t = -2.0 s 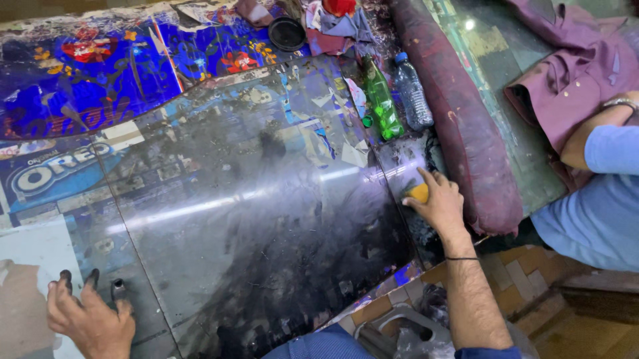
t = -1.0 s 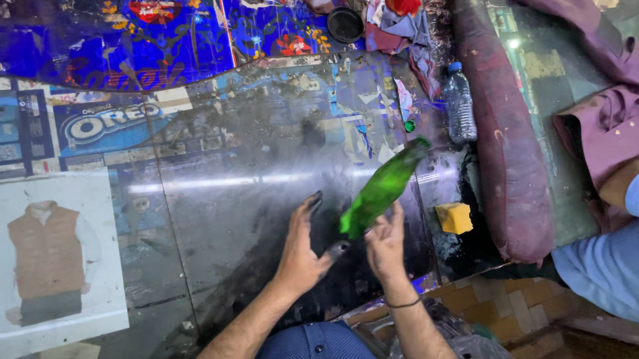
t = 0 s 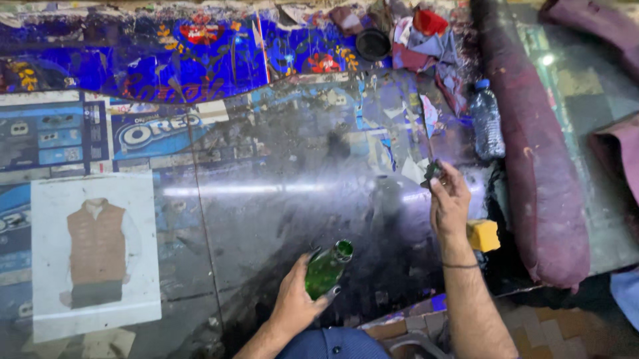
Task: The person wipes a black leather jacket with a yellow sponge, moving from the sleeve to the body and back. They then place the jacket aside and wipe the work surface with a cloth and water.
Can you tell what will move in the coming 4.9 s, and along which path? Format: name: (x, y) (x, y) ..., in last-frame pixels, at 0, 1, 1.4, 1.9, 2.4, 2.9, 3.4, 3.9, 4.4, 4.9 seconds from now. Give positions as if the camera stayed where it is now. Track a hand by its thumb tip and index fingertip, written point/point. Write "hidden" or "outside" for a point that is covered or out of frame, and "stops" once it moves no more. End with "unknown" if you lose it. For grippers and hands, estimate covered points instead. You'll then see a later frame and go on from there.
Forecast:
green plastic bottle: (326, 270) (333, 355) outside outside outside outside outside outside outside (392, 341)
green bottle cap: (432, 171) outside outside outside outside outside outside outside outside (451, 352)
left hand: (331, 292)/(311, 254) outside/(334, 325) outside/(337, 354) outside/(336, 354) outside/(337, 349) outside/(336, 351) outside outside outside/(357, 349) outside/(395, 324)
right hand: (431, 180)/(441, 161) outside/(396, 356) outside outside outside outside outside outside outside (442, 350)/(448, 344)

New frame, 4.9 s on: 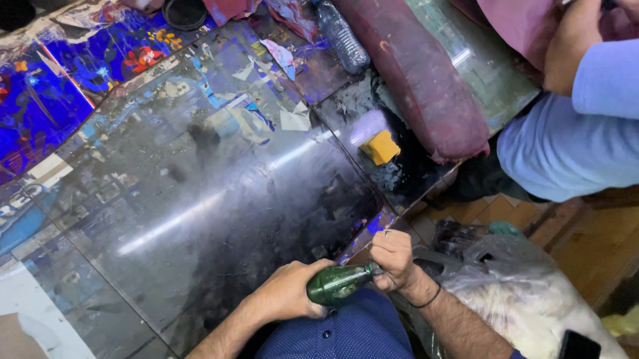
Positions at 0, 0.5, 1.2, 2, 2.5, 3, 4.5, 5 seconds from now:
yellow sponge: (380, 148) (380, 148) (380, 148) (380, 148) (379, 148) (336, 67) (332, 70) (332, 70)
green plastic bottle: (329, 285) (363, 244) (328, 177) (303, 57) stops
green bottle cap: (376, 268) (405, 218) (295, 142) (289, 12) stops
blue cloth with orange patch: hidden outside outside outside outside outside outside (316, 147)
left hand: (324, 311)/(334, 267) (368, 267)/(371, 227) (363, 171)/(327, 153) unknown
right hand: (369, 270)/(382, 259) (408, 220)/(409, 208) (366, 200)/(346, 169) (361, 88)/(374, 47) (380, 162)/(387, 131) (335, 86)/(340, 65) outside (332, 130)/(330, 125)

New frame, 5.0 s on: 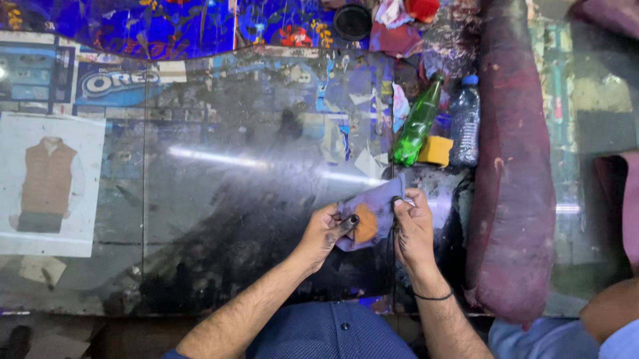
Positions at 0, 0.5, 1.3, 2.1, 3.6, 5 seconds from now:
blue cloth with orange patch: (369, 215) (370, 245) (354, 242) (356, 241) (352, 240) (370, 259)
maroon and blue rag: (432, 71) (432, 71) (432, 71) (451, 48) (452, 205) (435, 89)
left hand: (355, 223)/(358, 214) (339, 245)/(330, 219) (334, 254)/(336, 231) (339, 255)/(343, 232) (333, 255)/(331, 230) (328, 268)/(343, 248)
right hand: (395, 202)/(397, 196) (405, 235)/(420, 217) (453, 114)/(482, 89) (457, 36)/(466, 27) (475, 172)/(461, 181) (389, 266)/(393, 252)

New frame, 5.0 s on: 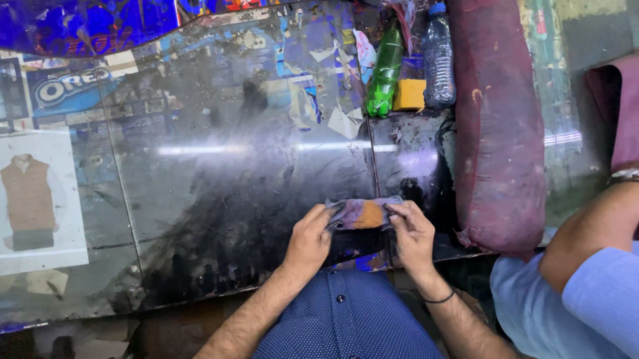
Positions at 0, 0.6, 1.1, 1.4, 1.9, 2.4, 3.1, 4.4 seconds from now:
clear water bottle with blue cap: (438, 60) (438, 60) (438, 60) (438, 60) (430, 74) (418, 66) (214, 233) (204, 255)
blue cloth with orange patch: (364, 213) (412, 219) (425, 219) (423, 215) (425, 220) (426, 214) (442, 215) (444, 227)
left hand: (325, 230)/(336, 208) (383, 215)/(379, 204) (376, 219)/(373, 207) (406, 95)/(408, 78) (443, 66)/(417, 20) (421, 100)/(405, 45) (241, 239)/(200, 220) (217, 259)/(234, 230)
right hand: (386, 218)/(388, 203) (436, 227)/(453, 205) (406, 234)/(417, 206) (387, 229)/(419, 202) (380, 231)/(415, 204) (384, 227)/(418, 198) (399, 227)/(429, 195) (410, 230)/(435, 206)

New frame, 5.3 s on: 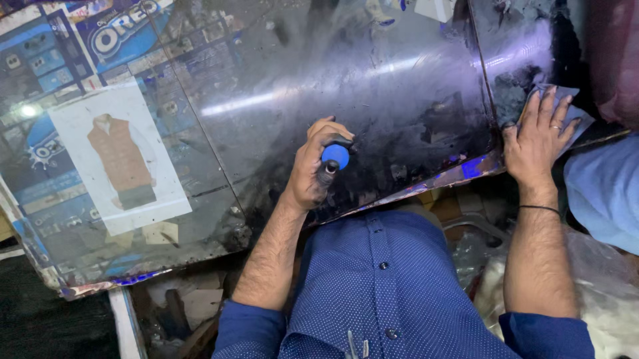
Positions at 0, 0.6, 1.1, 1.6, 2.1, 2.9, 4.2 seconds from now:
clear water bottle with blue cap: (334, 158) (336, 156) (334, 158) (349, 151) (437, 99) (465, 77) (223, 158)
blue cloth with orange patch: (554, 115) (555, 115) (553, 115) (547, 116) (536, 126) (511, 110) (566, 22)
left hand: (344, 162)/(343, 143) (346, 171)/(343, 144) (353, 171)/(332, 138) (360, 148)/(350, 138) (454, 98)/(505, 41) (488, 65)/(531, 6) (225, 158)/(176, 180)
right hand: (506, 126)/(537, 92) (503, 127)/(535, 95) (501, 129)/(532, 95) (494, 129)/(537, 94) (482, 141)/(521, 104) (459, 112)/(504, 73) (535, 63)/(553, 8)

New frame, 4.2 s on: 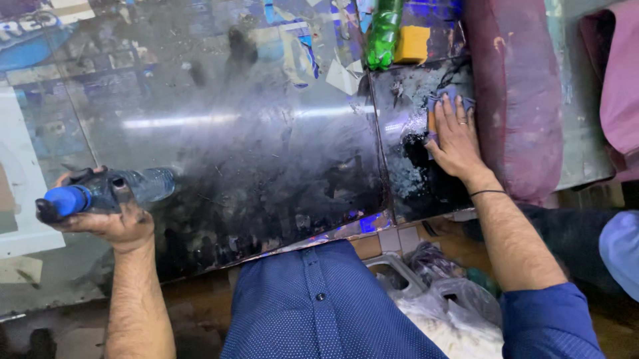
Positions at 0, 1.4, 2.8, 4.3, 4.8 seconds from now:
blue cloth with orange patch: (448, 112) (412, 134) (423, 179) (466, 197) (471, 186)
left hand: (121, 189)/(47, 212) (131, 182)/(62, 202) (122, 194)/(60, 200) unknown
right hand: (427, 138)/(440, 99) (390, 156)/(407, 114) (403, 199)/(429, 163) (418, 218)/(453, 193) (432, 199)/(468, 174)

